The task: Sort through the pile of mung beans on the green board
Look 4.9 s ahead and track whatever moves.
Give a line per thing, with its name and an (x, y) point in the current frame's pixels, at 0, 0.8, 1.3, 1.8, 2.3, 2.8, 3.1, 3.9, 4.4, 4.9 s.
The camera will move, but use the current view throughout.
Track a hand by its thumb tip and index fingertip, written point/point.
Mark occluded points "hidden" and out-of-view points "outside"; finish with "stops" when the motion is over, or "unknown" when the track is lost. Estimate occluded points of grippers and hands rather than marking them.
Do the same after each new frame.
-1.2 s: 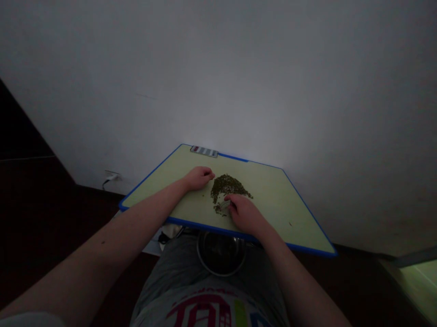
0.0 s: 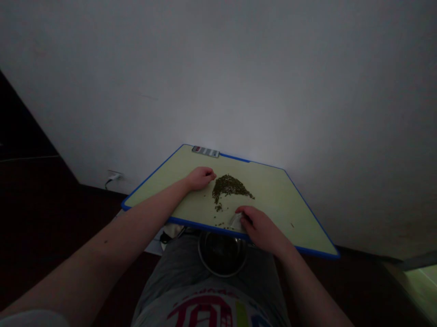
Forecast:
clear plastic scraper: (235, 220) (233, 214) (229, 216) (241, 206) (233, 203) (235, 210) (236, 205) (237, 211) (233, 207) (230, 206)
right hand: (244, 219)/(236, 213) (243, 214)/(235, 207) (238, 215)/(230, 207) (249, 208)/(243, 200) (241, 202)/(234, 196) (245, 210)/(236, 203) (245, 206)/(238, 199) (246, 212)/(238, 204) (242, 208)/(235, 201) (237, 206)/(231, 199)

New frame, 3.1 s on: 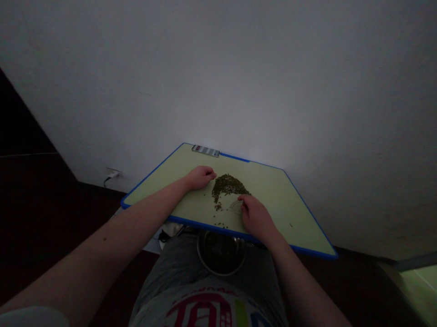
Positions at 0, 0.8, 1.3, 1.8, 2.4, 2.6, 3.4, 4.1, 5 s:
clear plastic scraper: (236, 205) (237, 211) (233, 207) (230, 205) (230, 204) (232, 202) (230, 202) (243, 199) (233, 204)
right hand: (245, 206)/(238, 199) (246, 212)/(239, 204) (242, 208)/(235, 201) (237, 206)/(232, 199) (236, 205)/(232, 198) (239, 203)/(236, 196) (236, 202)/(234, 196) (248, 199)/(246, 197) (240, 204)/(234, 198)

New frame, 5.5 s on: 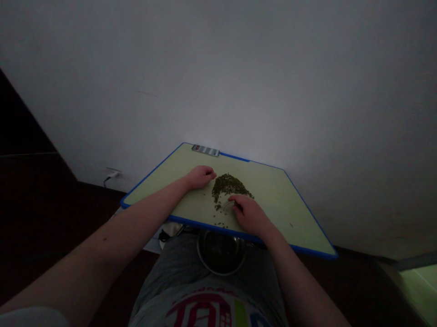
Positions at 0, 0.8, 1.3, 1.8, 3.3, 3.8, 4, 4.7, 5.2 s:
clear plastic scraper: (228, 206) (220, 212) (226, 217) (230, 220) (228, 218) (217, 213) (219, 216) (228, 220) (228, 207)
right hand: (235, 207)/(229, 200) (227, 212)/(218, 205) (235, 217)/(227, 209) (239, 219)/(231, 212) (237, 217)/(230, 210) (226, 214)/(216, 207) (227, 216)/(217, 208) (238, 220)/(230, 213) (234, 209)/(230, 201)

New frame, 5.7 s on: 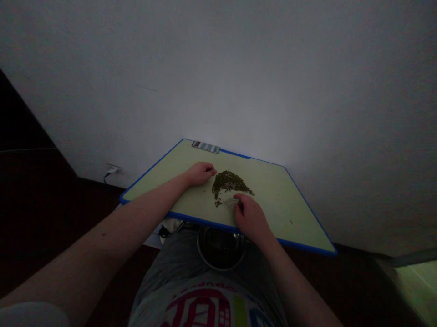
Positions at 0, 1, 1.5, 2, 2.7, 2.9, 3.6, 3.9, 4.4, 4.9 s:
clear plastic scraper: (231, 203) (234, 204) (235, 204) (235, 202) (236, 199) (243, 197) (244, 198) (231, 198) (228, 199) (226, 200)
right hand: (238, 204)/(234, 197) (241, 205)/(237, 198) (240, 205)/(237, 198) (240, 203)/(237, 196) (241, 199)/(239, 193) (247, 198)/(246, 193) (248, 200)/(246, 193) (237, 199)/(233, 192) (234, 202)/(230, 194) (232, 202)/(228, 194)

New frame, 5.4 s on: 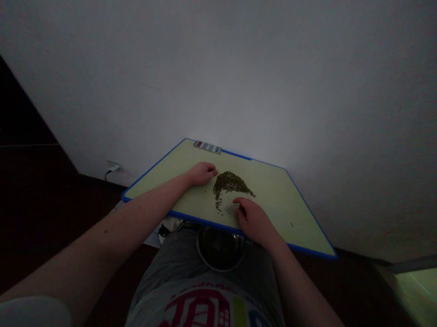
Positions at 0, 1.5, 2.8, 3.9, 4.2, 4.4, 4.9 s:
clear plastic scraper: (232, 209) (226, 205) (232, 215) (227, 217) (229, 218) (226, 215) (224, 217)
right hand: (240, 211)/(234, 201) (233, 207)/(226, 200) (240, 215)/(233, 207) (236, 217)/(228, 210) (239, 218)/(230, 210) (237, 216)/(228, 208) (234, 215)/(226, 209)

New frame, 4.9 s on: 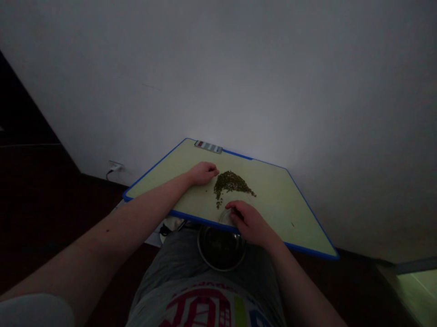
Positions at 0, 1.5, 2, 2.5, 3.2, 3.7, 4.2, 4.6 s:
clear plastic scraper: (225, 216) (231, 202) (230, 203) (235, 201) (235, 197) (234, 197) (237, 193) (249, 196)
right hand: (235, 215)/(227, 208) (239, 205)/(234, 197) (236, 205)/(232, 197) (240, 203)/(237, 196) (241, 200)/(239, 193) (239, 200)/(237, 193) (241, 195)/(240, 189) (253, 196)/(252, 192)

